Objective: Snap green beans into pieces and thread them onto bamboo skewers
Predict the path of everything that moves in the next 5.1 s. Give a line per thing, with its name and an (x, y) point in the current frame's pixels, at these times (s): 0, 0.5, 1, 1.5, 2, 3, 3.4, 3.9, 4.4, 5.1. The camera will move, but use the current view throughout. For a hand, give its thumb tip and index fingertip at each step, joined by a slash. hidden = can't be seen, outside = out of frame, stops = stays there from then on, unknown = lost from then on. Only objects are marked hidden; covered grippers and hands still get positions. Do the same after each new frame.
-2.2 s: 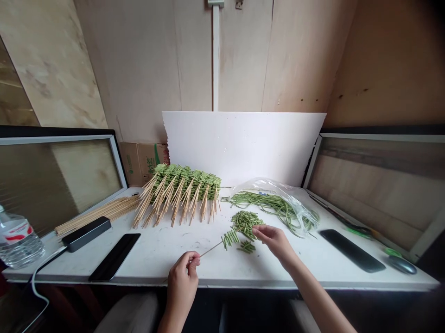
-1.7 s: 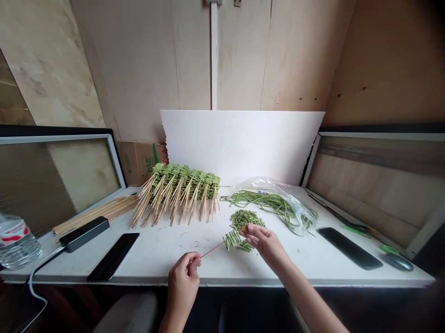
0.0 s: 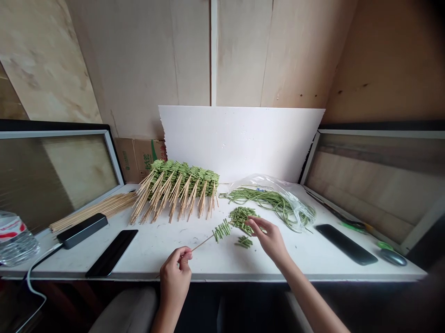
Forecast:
bamboo skewer with green bean pieces: (211, 236) (215, 238) (216, 239) (218, 240) (219, 241) (219, 242) (216, 243) (217, 242) (217, 243) (212, 236)
short green bean piece: hidden (247, 233) (246, 223) (241, 227) (240, 227) (240, 228) (237, 230) (239, 230) (237, 232) (239, 229)
right hand: (248, 223)/(246, 221) (249, 232)/(245, 231) (248, 224)/(244, 221) (246, 224)/(243, 221) (247, 224)/(244, 222) (246, 226)/(244, 226) (243, 229)/(243, 228) (245, 226)/(242, 227) (242, 228)/(239, 228) (239, 230)/(236, 228)

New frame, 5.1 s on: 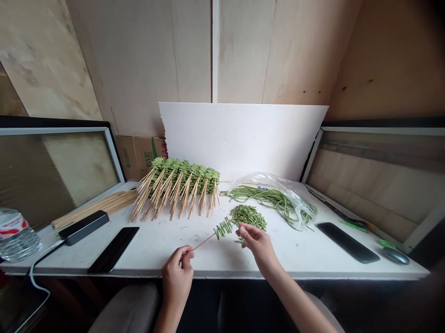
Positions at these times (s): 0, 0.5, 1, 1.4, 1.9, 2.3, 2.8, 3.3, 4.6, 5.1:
bamboo skewer with green bean pieces: (213, 234) (217, 238) (219, 239) (219, 239) (219, 239) (219, 240) (219, 241) (218, 240) (223, 243) (213, 234)
short green bean piece: (240, 227) (250, 224) (243, 223) (240, 225) (240, 224) (240, 225) (242, 227) (240, 229) (242, 234) hidden
left hand: (187, 253)/(192, 251) (192, 252)/(196, 253) (194, 252)/(197, 254) (193, 253)/(197, 254) (194, 253)/(198, 254) (192, 253)/(197, 254) (192, 255)/(198, 255) (190, 254)/(196, 254) (196, 257)/(203, 257) (187, 254)/(192, 252)
right hand: (240, 228)/(237, 226) (252, 219)/(250, 221) (250, 222)/(248, 220) (249, 222)/(246, 221) (249, 222)/(246, 220) (249, 222)/(246, 222) (248, 224)/(245, 224) (248, 223)/(243, 225) (245, 230)/(243, 229) (248, 230)/(245, 228)

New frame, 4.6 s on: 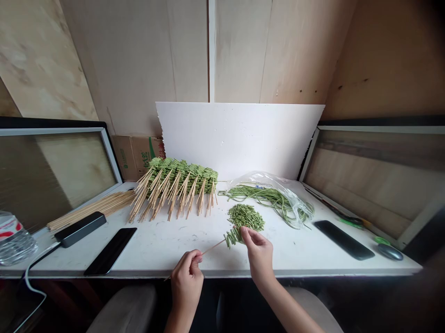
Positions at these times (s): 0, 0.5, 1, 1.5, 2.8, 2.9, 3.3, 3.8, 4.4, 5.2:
bamboo skewer with green bean pieces: (220, 242) (211, 234) (214, 235) (217, 239) stops
short green bean piece: hidden hidden (243, 230) (241, 225) (234, 228) (234, 228) (234, 230) (234, 229) hidden hidden
short green bean piece: hidden hidden hidden hidden hidden hidden hidden hidden (246, 237) (245, 222)
left hand: (194, 257)/(201, 256) (185, 254)/(190, 251) (187, 253)/(192, 252) (190, 253)/(195, 254) (184, 258)/(193, 255) (184, 258)/(194, 255) (182, 260)/(194, 255) (184, 254)/(191, 254) (187, 254)/(192, 253) (188, 254)/(193, 254)
right hand: (243, 229)/(241, 228) (245, 229)/(243, 227) (244, 229)/(242, 231) (248, 221)/(242, 223) (242, 226)/(239, 227) (241, 226)/(238, 227) (240, 228)/(237, 229) (241, 225)/(236, 222) (247, 237)/(245, 237) (248, 220)/(246, 227)

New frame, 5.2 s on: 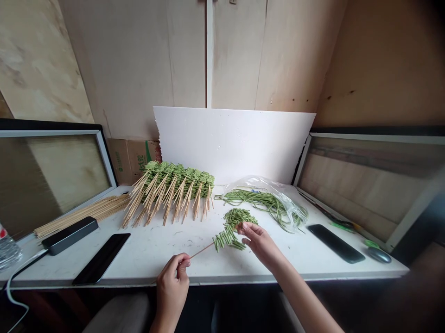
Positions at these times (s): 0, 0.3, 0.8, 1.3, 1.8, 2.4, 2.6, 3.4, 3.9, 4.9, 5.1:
right hand: (243, 224)/(241, 231) (247, 224)/(249, 230) (244, 225)/(240, 224) (241, 227)/(237, 229) (240, 229)/(237, 232) (241, 227)/(238, 232) (241, 227)/(238, 233) (240, 228)/(237, 231) (240, 227)/(236, 228) (240, 240)/(241, 245) (240, 239)/(240, 243)

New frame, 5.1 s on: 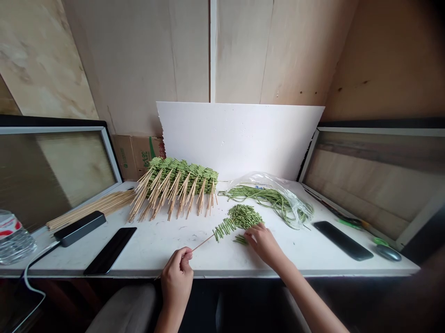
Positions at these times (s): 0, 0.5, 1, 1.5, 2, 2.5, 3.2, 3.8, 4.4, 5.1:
short green bean piece: (245, 236) (247, 223) (242, 226) (241, 226) (241, 227) (241, 227) (241, 230) (239, 233) (236, 233) hidden
right hand: (245, 235)/(244, 239) (248, 223)/(244, 223) (247, 223)/(241, 226) (245, 223)/(241, 226) (246, 224)/(241, 227) (245, 223)/(241, 227) (242, 227)/(240, 229) (240, 230)/(239, 233) (238, 233)/(236, 235) (244, 239)/(242, 238)

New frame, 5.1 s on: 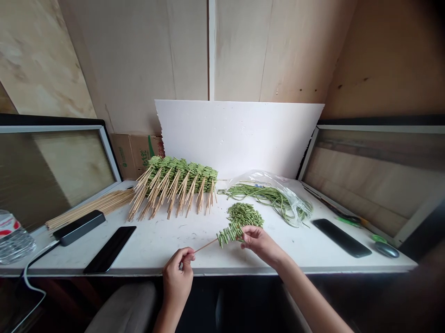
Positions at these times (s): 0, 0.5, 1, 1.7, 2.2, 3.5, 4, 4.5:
short green bean piece: (243, 235) (245, 225) (246, 223) (242, 224) stops
right hand: (244, 237)/(241, 236) (248, 224)/(245, 227) (248, 222)/(247, 224) (246, 221)/(243, 223) stops

